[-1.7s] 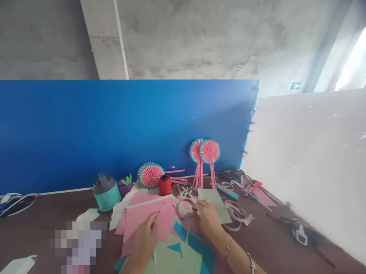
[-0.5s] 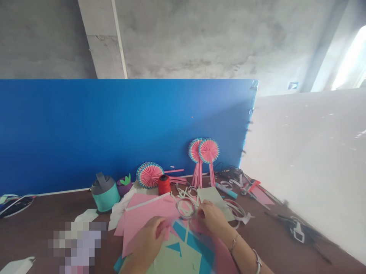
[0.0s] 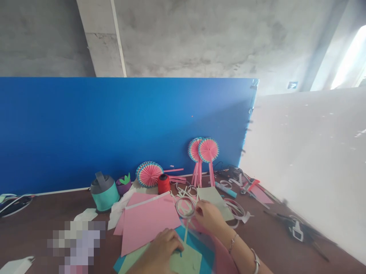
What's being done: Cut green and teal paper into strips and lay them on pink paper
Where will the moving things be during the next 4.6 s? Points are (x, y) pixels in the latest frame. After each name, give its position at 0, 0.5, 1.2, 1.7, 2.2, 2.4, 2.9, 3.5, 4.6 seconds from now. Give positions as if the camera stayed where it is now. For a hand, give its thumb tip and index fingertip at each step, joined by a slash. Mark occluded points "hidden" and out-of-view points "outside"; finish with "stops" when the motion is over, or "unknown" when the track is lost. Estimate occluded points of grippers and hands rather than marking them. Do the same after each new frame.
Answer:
teal paper piece: hidden (179, 225) (178, 219) (164, 217) (158, 214) (146, 210) (161, 214) (156, 212) (138, 203)
black-handled scissors: hidden hidden hidden hidden hidden (208, 205) (206, 203) (201, 195) (182, 209)
small light green paper sheet: (215, 202) (215, 202) (215, 202) (216, 201) (193, 186) (171, 221) (172, 255) stops
large light green paper sheet: (181, 260) (159, 253) (161, 255) (116, 257) stops
left hand: outside/(182, 254) (168, 233)/(168, 237) (151, 213)/(153, 207) (161, 216)/(158, 221) (157, 212)/(154, 214) (151, 214)/(148, 216) (161, 217)/(159, 212) (158, 214)/(155, 215) (140, 209)/(138, 205)
right hand: (199, 213)/(197, 217) (187, 241)/(185, 244) (184, 222)/(189, 220) (203, 224)/(194, 209) (204, 208)/(192, 197) (184, 256)/(165, 245) (209, 207)/(209, 205) (205, 201)/(202, 194) (191, 216)/(181, 208)

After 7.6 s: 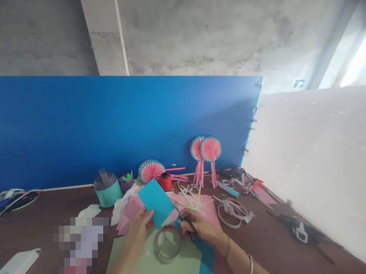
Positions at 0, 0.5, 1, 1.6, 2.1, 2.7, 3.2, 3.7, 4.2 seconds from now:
left hand: (156, 209)/(156, 208) (157, 209)/(158, 210) (155, 209)/(155, 209) (155, 209)/(156, 208) (155, 209)/(156, 208) (155, 209)/(156, 208) (156, 209)/(157, 210) (161, 212)/(162, 211) (161, 212)/(163, 211)

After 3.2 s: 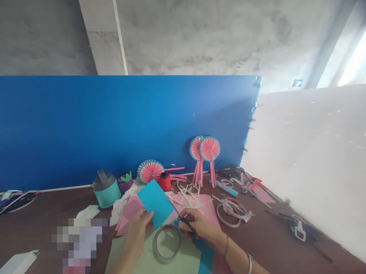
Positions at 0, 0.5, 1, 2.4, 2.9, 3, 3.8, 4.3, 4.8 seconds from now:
teal paper piece: (156, 203) (161, 205) (161, 206) (164, 208) (166, 209) (166, 209) (166, 210) stops
left hand: (155, 209)/(156, 209) (159, 212)/(161, 211) (160, 212)/(162, 211) (163, 214)/(164, 212) stops

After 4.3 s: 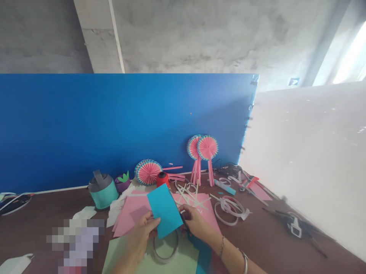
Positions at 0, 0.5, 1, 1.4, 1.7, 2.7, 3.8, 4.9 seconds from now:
teal paper piece: (165, 210) (165, 212) (152, 202) (148, 200) (151, 201) (152, 202) (151, 201) (156, 204)
left hand: (162, 214)/(164, 213) (162, 215)/(164, 213) (154, 208)/(150, 209) (150, 207)/(148, 207) (152, 207)/(151, 208) (153, 208)/(150, 209) (153, 208)/(151, 209) (157, 211)/(156, 211)
right hand: (181, 224)/(177, 217) (180, 222)/(177, 215) (174, 223)/(177, 218) (174, 232)/(175, 225) (174, 231)/(175, 225) (173, 232)/(174, 225) (173, 231)/(175, 224) (172, 228)/(174, 221)

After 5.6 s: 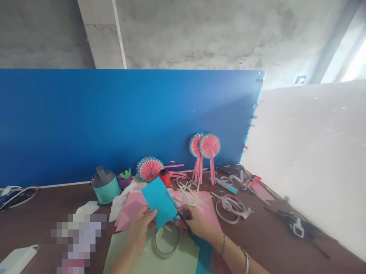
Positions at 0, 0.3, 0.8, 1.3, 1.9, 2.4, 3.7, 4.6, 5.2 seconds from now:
teal paper piece: (159, 202) (159, 201) (163, 205) (164, 206) (165, 207) (167, 209) (170, 212) (149, 198) (156, 202)
left hand: (159, 208)/(159, 207) (160, 208)/(160, 208) (162, 210)/(164, 209) (164, 211)/(165, 209) (165, 212)/(167, 211) (167, 214)/(169, 213) (169, 218)/(171, 215) (150, 202)/(149, 199) (155, 205)/(154, 204)
right hand: (175, 225)/(177, 217) (176, 224)/(177, 217) (175, 224)/(177, 215) (179, 222)/(176, 216) (182, 223)/(177, 215) (182, 221)/(178, 215) (183, 220)/(179, 212) (173, 229)/(176, 222) (172, 229)/(175, 222)

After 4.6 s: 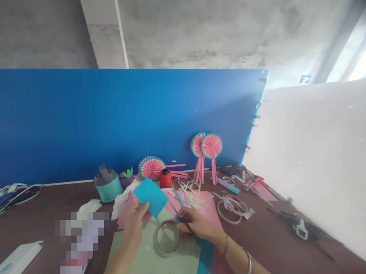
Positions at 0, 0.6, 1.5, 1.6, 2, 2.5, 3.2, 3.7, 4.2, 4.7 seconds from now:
teal paper piece: (151, 197) (157, 201) (153, 197) (153, 197) (153, 197) (154, 197) (153, 197) (153, 197) (158, 200) (160, 201)
left hand: (151, 201)/(150, 199) (157, 204)/(156, 203) (156, 203)/(152, 202) (157, 204)/(152, 202) (157, 204)/(152, 202) (156, 204)/(151, 202) (156, 204)/(152, 203) (156, 204)/(153, 204) (160, 205)/(158, 205) (162, 207)/(162, 206)

